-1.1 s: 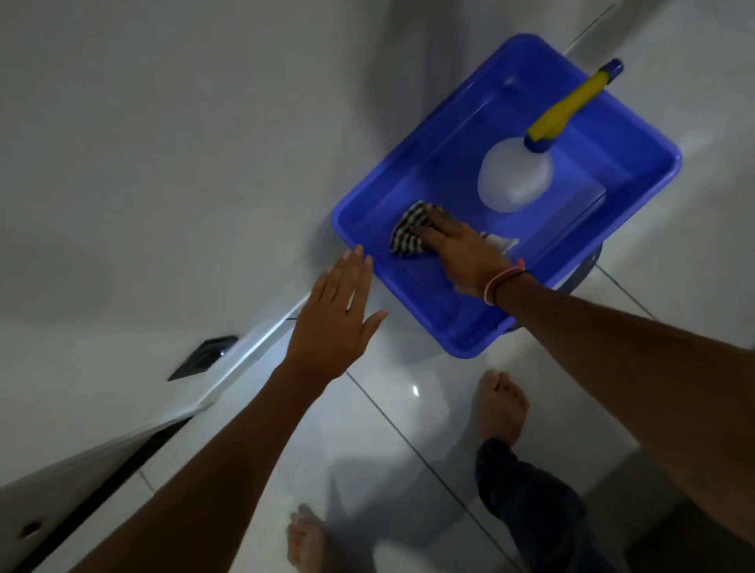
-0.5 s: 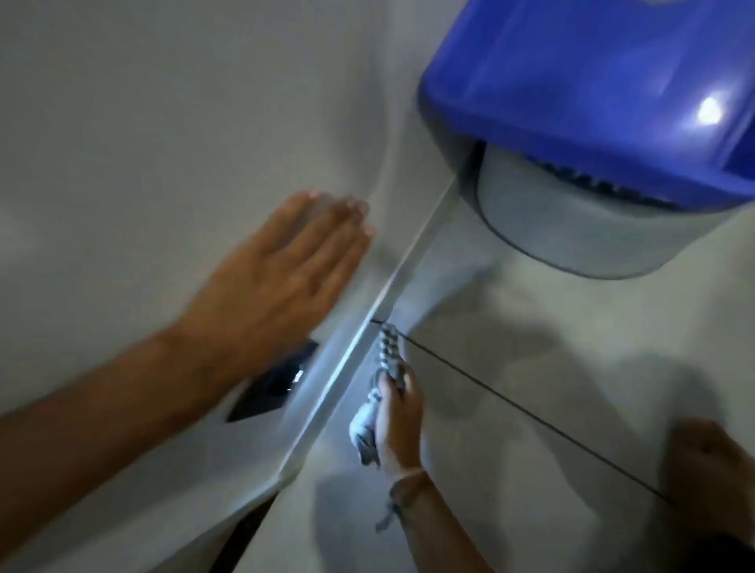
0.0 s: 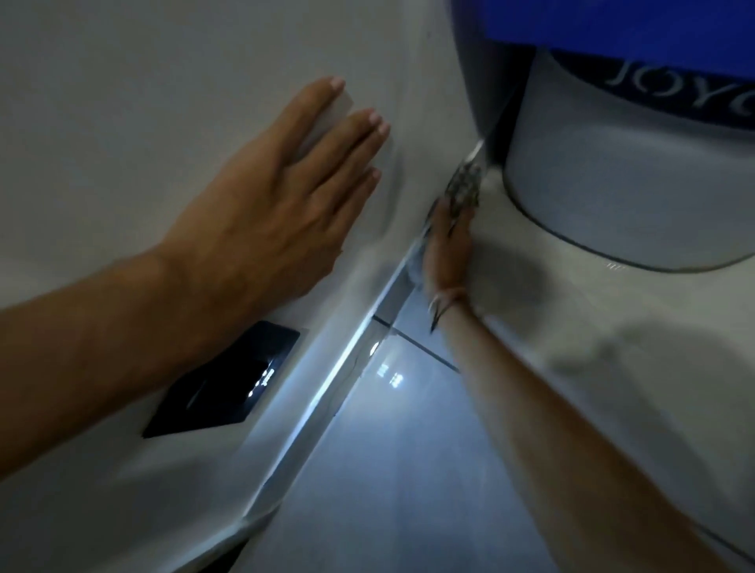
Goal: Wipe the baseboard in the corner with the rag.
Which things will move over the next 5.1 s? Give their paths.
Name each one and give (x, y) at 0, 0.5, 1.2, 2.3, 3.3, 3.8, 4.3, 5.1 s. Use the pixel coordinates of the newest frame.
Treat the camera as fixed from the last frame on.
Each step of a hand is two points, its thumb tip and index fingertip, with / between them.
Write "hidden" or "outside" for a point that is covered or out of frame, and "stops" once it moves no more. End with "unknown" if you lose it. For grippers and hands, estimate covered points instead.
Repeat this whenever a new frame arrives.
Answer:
black and white checkered rag: (451, 210) (456, 197) (393, 311) (385, 319) (253, 537) (329, 402) (389, 291) (428, 289)
left hand: (339, 221)/(378, 133) (345, 248)/(384, 171) (347, 256)/(391, 178) (224, 412)/(162, 342) (227, 418)/(158, 347) (246, 416)/(163, 333) (239, 413)/(159, 331) (269, 414)/(184, 317)
right hand: (440, 208)/(467, 198) (456, 171)/(482, 173) (364, 299)/(408, 278) (355, 297)/(384, 295) (220, 568)/(259, 487) (301, 410)/(356, 354) (372, 275)/(410, 255) (461, 266)/(417, 235)

